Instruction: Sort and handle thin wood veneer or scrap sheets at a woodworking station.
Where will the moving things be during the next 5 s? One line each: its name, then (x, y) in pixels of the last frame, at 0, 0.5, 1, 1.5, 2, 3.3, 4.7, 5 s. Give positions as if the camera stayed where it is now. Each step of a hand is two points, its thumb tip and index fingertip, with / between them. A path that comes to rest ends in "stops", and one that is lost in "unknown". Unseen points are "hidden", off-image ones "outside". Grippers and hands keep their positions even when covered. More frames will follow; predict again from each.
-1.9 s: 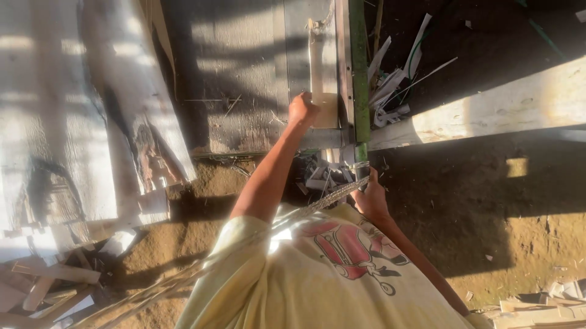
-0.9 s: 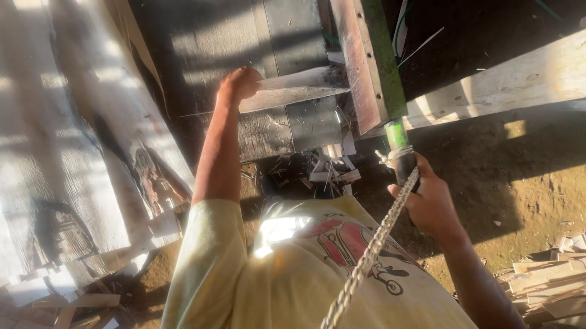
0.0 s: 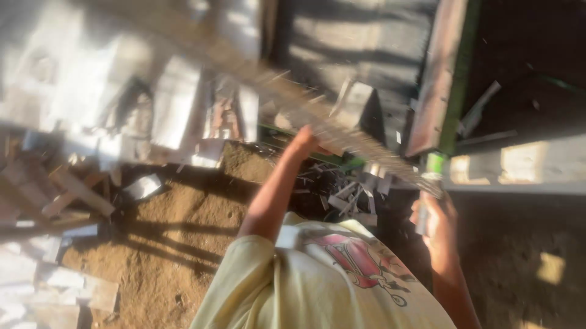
green cutter lever with blade: (446, 91) hidden hidden hidden hidden outside hidden hidden
short pale veneer strips: (346, 114) (193, 130) hidden hidden hidden hidden hidden hidden
veneer sheet with large dark-rimmed hole: (124, 59) (124, 59) (124, 59) (124, 59) (109, 21) outside outside outside
left hand: (325, 134)/(324, 125) (196, 164)/(195, 152) (98, 125)/(77, 120) (114, 139)/(93, 133) (84, 132)/(72, 129) (55, 109)/(63, 95) outside (80, 139)/(53, 121)
right hand: (428, 192)/(423, 186) (326, 198)/(325, 197) (251, 173)/(258, 163) (210, 155)/(220, 142) (197, 137)/(225, 137) (215, 123)/(231, 116) (84, 141)/(93, 127) (176, 117)/(195, 103)

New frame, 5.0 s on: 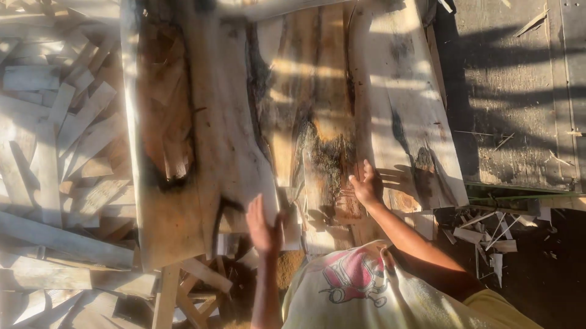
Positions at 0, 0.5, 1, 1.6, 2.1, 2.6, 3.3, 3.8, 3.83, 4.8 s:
ragged rotten wood scrap: (325, 160) (325, 160) (326, 133) (316, 151) (313, 146) (334, 121) (447, 130) hidden hidden hidden
wide veneer sheet with notched end and narrow slit: (307, 87) (307, 87) (307, 87) (307, 87) (307, 87) (307, 87) (302, 90) (294, 93) (290, 93) (309, 110)
left hand: (277, 210)/(256, 195) (322, 191)/(316, 181) (320, 190)/(315, 181) (317, 187)/(315, 182) (304, 161)/(301, 156) (321, 149)/(321, 148) (299, 188)/(280, 177) (289, 182)/(290, 187) (289, 182)/(290, 187) (299, 187)/(300, 183)
right hand: (351, 176)/(367, 160) (356, 161)/(370, 149) (326, 153)/(338, 129) (319, 131)/(316, 104) (302, 131)/(314, 106) (345, 122)/(347, 115) (494, 137)/(499, 131) (341, 163)/(347, 153) (334, 165)/(342, 154) (326, 153)/(342, 147)

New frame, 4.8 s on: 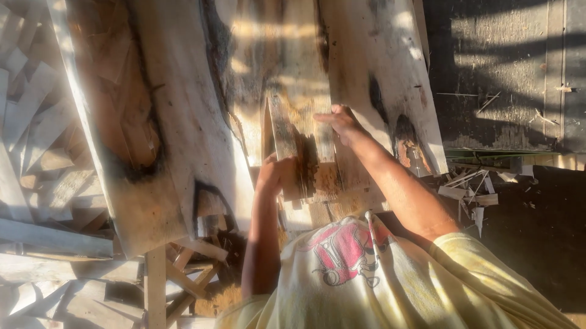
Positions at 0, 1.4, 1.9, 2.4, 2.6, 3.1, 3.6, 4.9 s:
wide veneer sheet with notched end and narrow slit: (293, 73) (261, 39) (334, 33) outside outside (381, 5) (375, 41) (375, 41)
long veneer strip with dark tip: outside outside outside outside outside outside outside (251, 100)
left hand: (288, 157)/(289, 152) (252, 168)/(237, 148) (319, 173)/(304, 146) (400, 142)/(380, 97) (426, 160)/(417, 131) (296, 103)/(280, 85) outside (160, 106)/(164, 107)
right hand: (316, 118)/(333, 109) (297, 65)/(307, 66) (414, 58)/(412, 53) unknown

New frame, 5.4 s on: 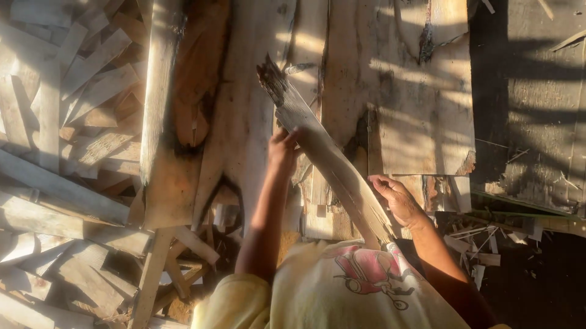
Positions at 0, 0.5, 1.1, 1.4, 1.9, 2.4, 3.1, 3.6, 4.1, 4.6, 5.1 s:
wide veneer sheet with notched end and narrow slit: (398, 69) (398, 69) (398, 69) (398, 69) (381, 50) (369, 56) (362, 79) (360, 91) (354, 98) (389, 101) (434, 94)
long veneer strip with dark tip: (330, 157) (343, 135) outside hidden hidden hidden hidden hidden hidden hidden hidden
left hand: (293, 125)/(292, 126) (328, 131)/(328, 121) (322, 149)/(308, 131) (306, 135)/(285, 122) (309, 123)/(301, 117) (401, 110)/(403, 98) (295, 133)/(274, 121) (282, 139)/(272, 129) (298, 139)/(293, 136) (349, 155)/(343, 151) (367, 131)/(360, 124)
right hand: (376, 189)/(368, 182) (368, 203)/(365, 190) (584, 112)/(573, 99) (439, 133)/(466, 121) (428, 135)/(434, 132) (392, 163)/(395, 159) (424, 165)/(419, 161) (410, 174)/(426, 171) (411, 171)/(417, 171) (440, 201)/(442, 200) (478, 192)/(480, 186)

